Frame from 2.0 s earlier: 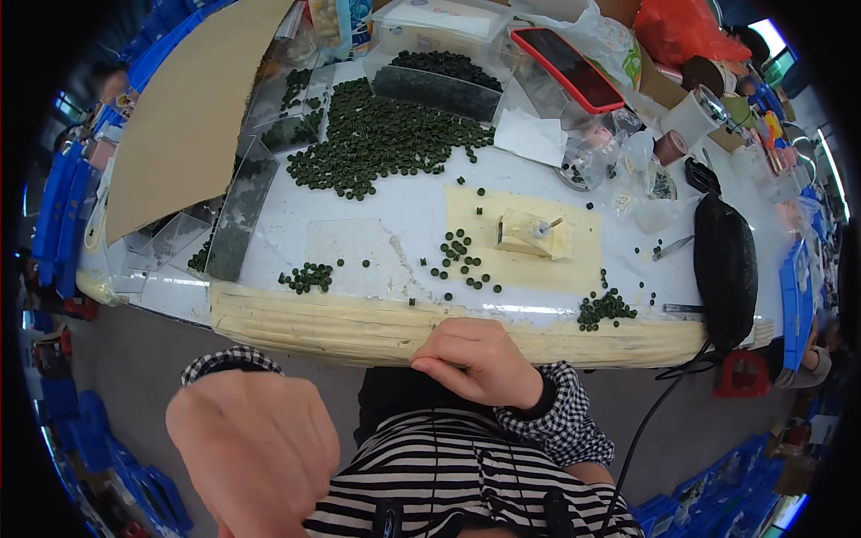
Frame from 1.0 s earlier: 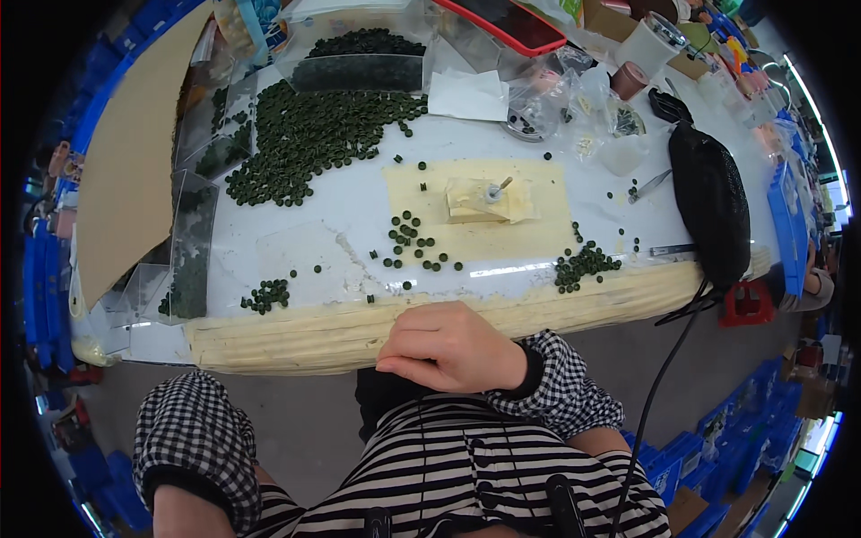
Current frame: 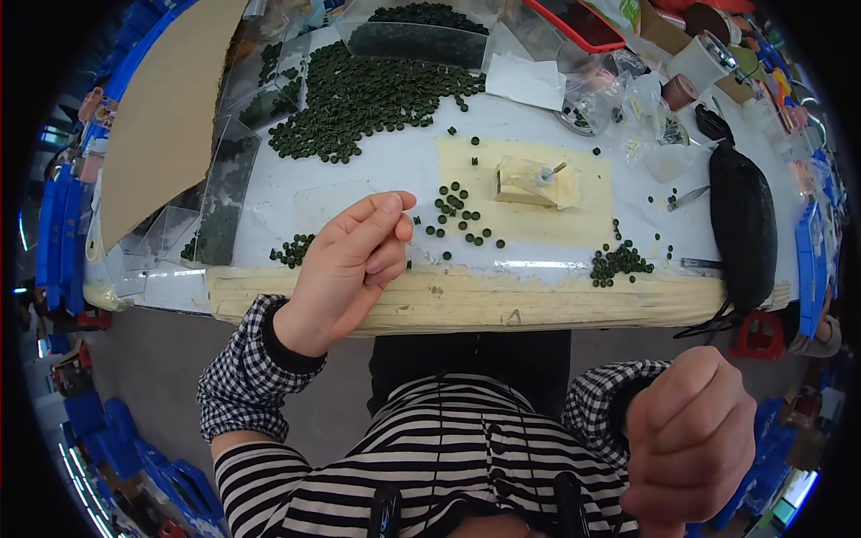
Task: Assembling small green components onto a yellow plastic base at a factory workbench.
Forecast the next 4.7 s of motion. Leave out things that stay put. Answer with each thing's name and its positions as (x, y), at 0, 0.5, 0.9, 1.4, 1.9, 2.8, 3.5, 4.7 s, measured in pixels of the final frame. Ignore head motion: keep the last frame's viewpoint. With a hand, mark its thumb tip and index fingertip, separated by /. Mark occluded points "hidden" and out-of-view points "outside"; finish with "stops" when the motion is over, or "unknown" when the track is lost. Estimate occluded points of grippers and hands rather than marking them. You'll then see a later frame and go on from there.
needle tool with wooden handle: (558, 168) (558, 168) (558, 168) (607, 182) (544, 185) (550, 165) stops
green plastic disc: hidden hidden hidden (489, 185) (500, 207) (493, 198) (495, 200) (501, 209)
left hand: (388, 203)/(416, 204) (445, 193)/(463, 185) (471, 173)/(490, 165) (472, 187)/(495, 178) (484, 216)/(502, 198) (482, 205)/(495, 191) (481, 205)/(495, 192) (490, 220)/(500, 202)
right hand: outside/(622, 504) (637, 537)/(634, 502) (583, 182)/(588, 167) (599, 179)/(608, 170) (561, 175)/(550, 173) (564, 168)/(575, 157) (618, 228)/(624, 227) (516, 222)/(519, 209)

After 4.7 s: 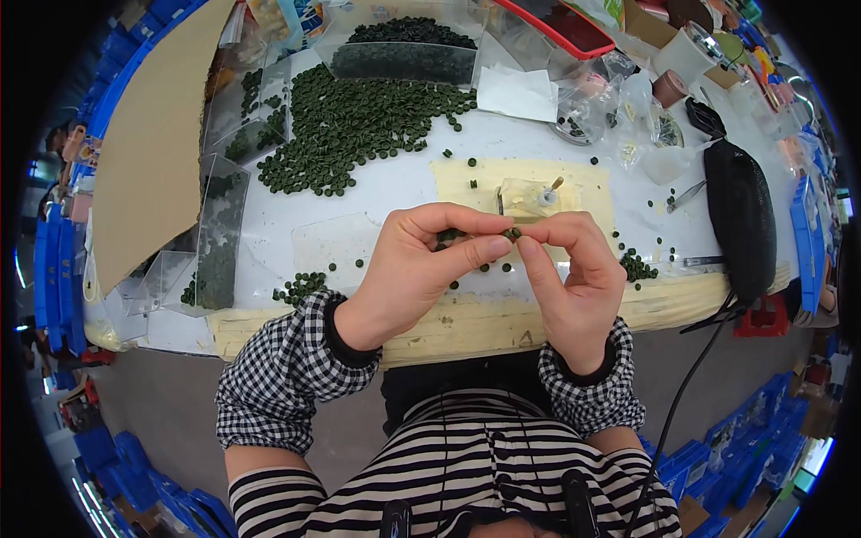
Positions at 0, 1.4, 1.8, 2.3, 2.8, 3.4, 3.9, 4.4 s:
handful of green discs: (448, 237) (436, 239) stops
right hand: (523, 246)/(525, 232) (514, 262)/(510, 235) (514, 266)/(511, 238) (515, 264)/(512, 236) (513, 264)/(511, 236) (515, 261)/(514, 235) (518, 258)/(517, 233) (520, 255)/(520, 231)

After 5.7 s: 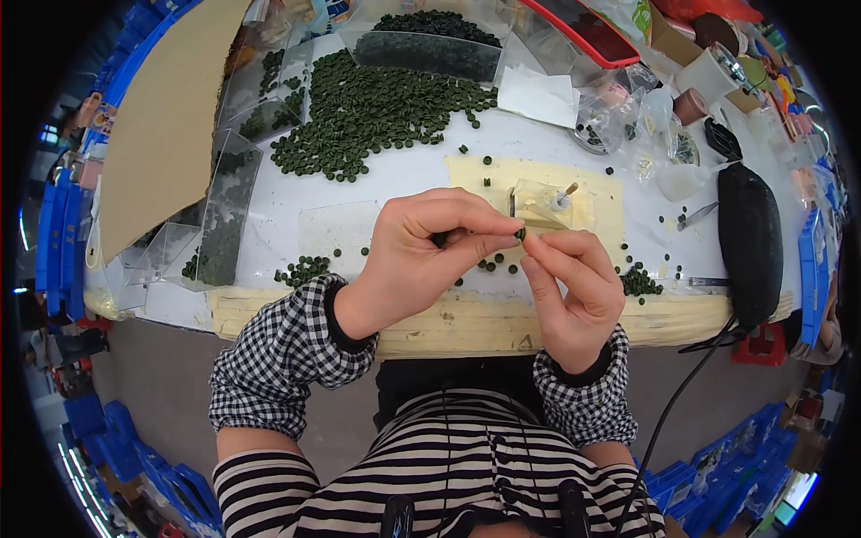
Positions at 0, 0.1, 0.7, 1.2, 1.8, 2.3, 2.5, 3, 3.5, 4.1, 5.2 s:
needle tool with wooden handle: (570, 190) (570, 190) (570, 190) (570, 190) (570, 190) (566, 193) (630, 204) (557, 223) (548, 227) (566, 191) (570, 190)
green plastic disc: (519, 234) (518, 233) (464, 256) hidden hidden hidden hidden hidden hidden hidden hidden
tiny green plastic cap: (523, 234) (522, 233) (467, 258) hidden hidden hidden hidden hidden hidden hidden hidden
green plastic disc: hidden hidden hidden hidden hidden (496, 208) (496, 211) (509, 238) (509, 238) (504, 217) (499, 209)
handful of green discs: (440, 238) (439, 238) (424, 225) (413, 215) (430, 214) (445, 213) (445, 215) (454, 227) (455, 227) (448, 217) (444, 211)
left hand: (495, 249)/(510, 230) (493, 248)/(510, 230) (460, 258)/(466, 244) (435, 166)/(459, 153) (465, 179)/(494, 179) (489, 218)/(502, 202) (492, 222)/(504, 203) (502, 244)/(517, 226) (499, 242)/(514, 228) (490, 221)/(504, 207) (485, 213)/(500, 198)
right hand: (525, 263)/(526, 233) (524, 262)/(526, 234) (539, 249)/(541, 221) (545, 248)/(545, 222) (584, 218)/(589, 190) (583, 188)/(587, 177) (632, 198)/(636, 190) (582, 209)/(573, 205) (567, 212)/(560, 208) (572, 188)/(587, 182) (633, 242)/(635, 233)

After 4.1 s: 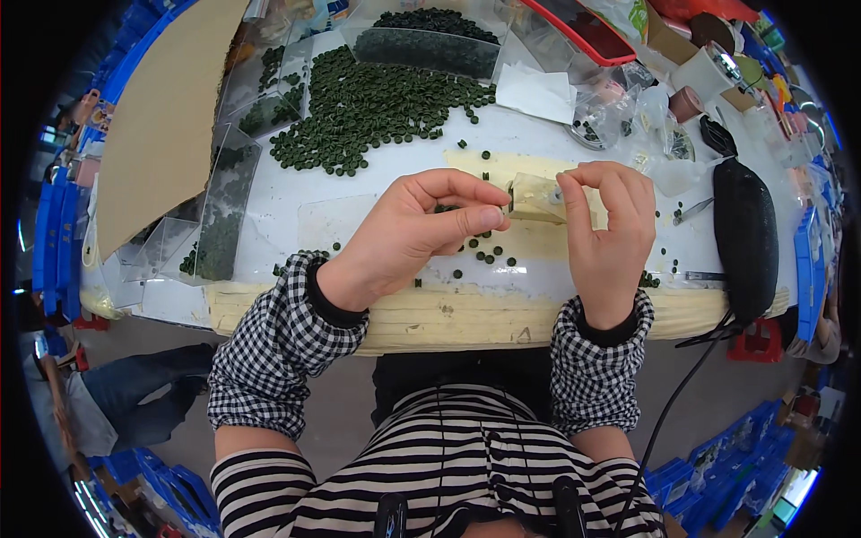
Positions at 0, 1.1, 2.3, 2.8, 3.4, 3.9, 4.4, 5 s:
left hand: (489, 213)/(502, 200) (483, 206)/(498, 192) (490, 229)/(499, 212) (493, 234)/(498, 211) (485, 222)/(492, 202) (487, 219)/(493, 195) (480, 223)/(491, 207) (487, 219)/(496, 201)
right hand: (569, 182)/(583, 176) (629, 236)/(631, 227) (521, 227)/(522, 220) (517, 231)/(517, 220) (513, 237)/(509, 209) (518, 238)/(513, 205) (510, 245)/(506, 211) (517, 241)/(513, 207)

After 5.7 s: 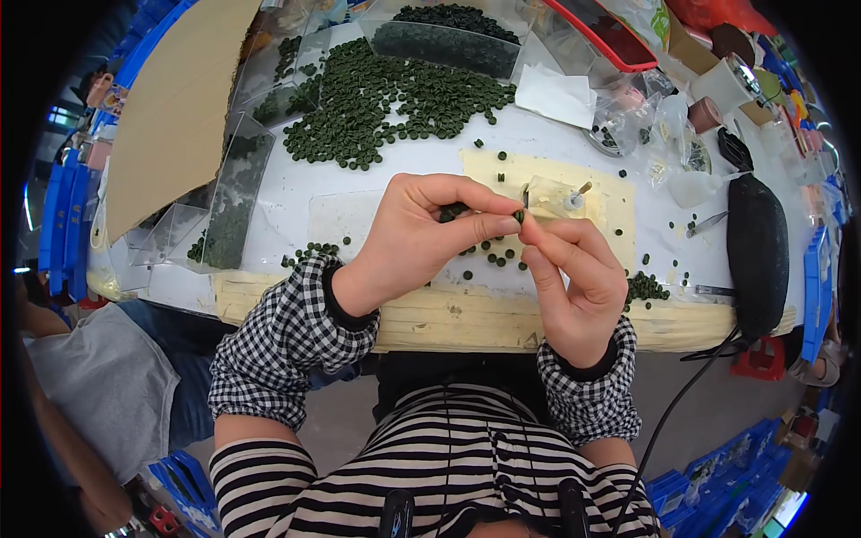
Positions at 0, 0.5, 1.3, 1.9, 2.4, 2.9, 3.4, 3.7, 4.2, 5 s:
needle tool with wooden handle: (585, 188) (585, 188) (585, 188) (585, 188) (585, 188) (585, 188) (585, 188) (585, 188) (585, 188) (610, 214)
green plastic disc: (518, 215) (520, 216) (521, 215) (519, 216) (519, 214) (515, 215) (507, 238) hidden hidden hidden
tiny green plastic cap: (522, 217) (524, 216) (527, 216) (523, 216) (523, 214) (519, 214) (510, 238) hidden hidden hidden
handful of green discs: (452, 211) (453, 210) (451, 215) (447, 216) (447, 215) (437, 221) (448, 216) hidden hidden hidden
left hand: (503, 226)/(514, 209) (501, 227)/(514, 210) (501, 229)/(512, 212) (497, 229)/(510, 212) (499, 229)/(510, 210) (491, 226)/(508, 208) (494, 252)/(489, 238) (472, 179)/(489, 182) (480, 174)/(508, 192) (505, 216)/(516, 207)
right hand: (526, 251)/(524, 217) (529, 251)/(528, 217) (530, 251)/(531, 215) (528, 250)/(525, 218) (528, 248)/(528, 214) (523, 250)/(522, 216) (558, 239)/(561, 212) (561, 238)/(562, 215) (607, 199)/(614, 185) (626, 216)/(629, 201)

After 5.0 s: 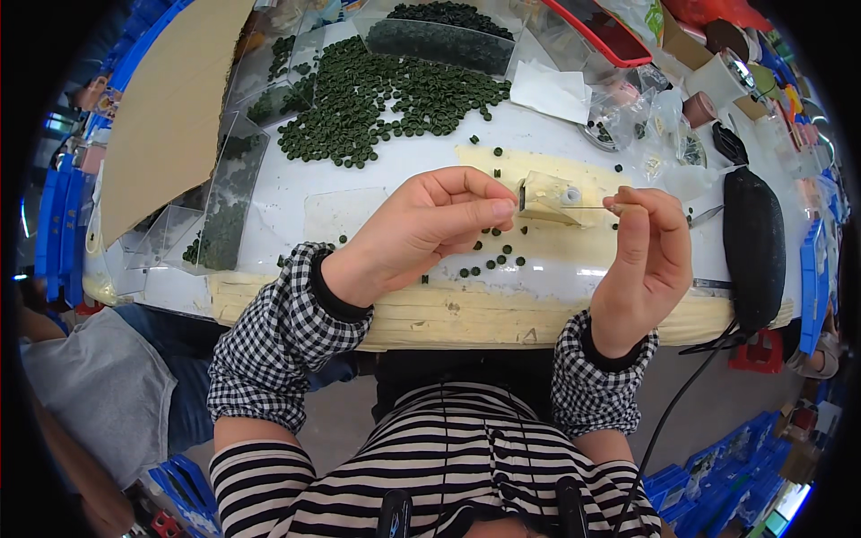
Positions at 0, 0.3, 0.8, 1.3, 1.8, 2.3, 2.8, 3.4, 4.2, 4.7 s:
needle tool with wooden handle: (605, 207) (598, 206) (575, 219) (566, 219) (606, 202) (584, 187) stops
green plastic disc: (513, 206) (511, 209) (518, 223) (520, 230) (518, 224) (512, 217) (508, 205) (515, 211) (523, 226) (522, 221)
tiny green plastic cap: hidden hidden hidden hidden hidden hidden hidden (638, 244) (532, 224) (529, 221)
left hand: (500, 211)/(510, 203) (502, 213)/(518, 198) (506, 220)/(526, 215) (509, 236)/(525, 220) (506, 229)/(523, 216) (499, 217)/(515, 206) (496, 207)/(512, 195) (503, 219)/(515, 203) (507, 238)/(514, 217) (504, 235)/(514, 216)
right hand: (621, 209)/(624, 194) (611, 207)/(609, 191) (595, 215)/(585, 202) (583, 213)/(574, 203) (620, 200)/(619, 196) (628, 206)/(636, 203) (643, 253)/(652, 258) (643, 245)/(650, 241) (532, 240)/(537, 225) (533, 234)/(542, 222)

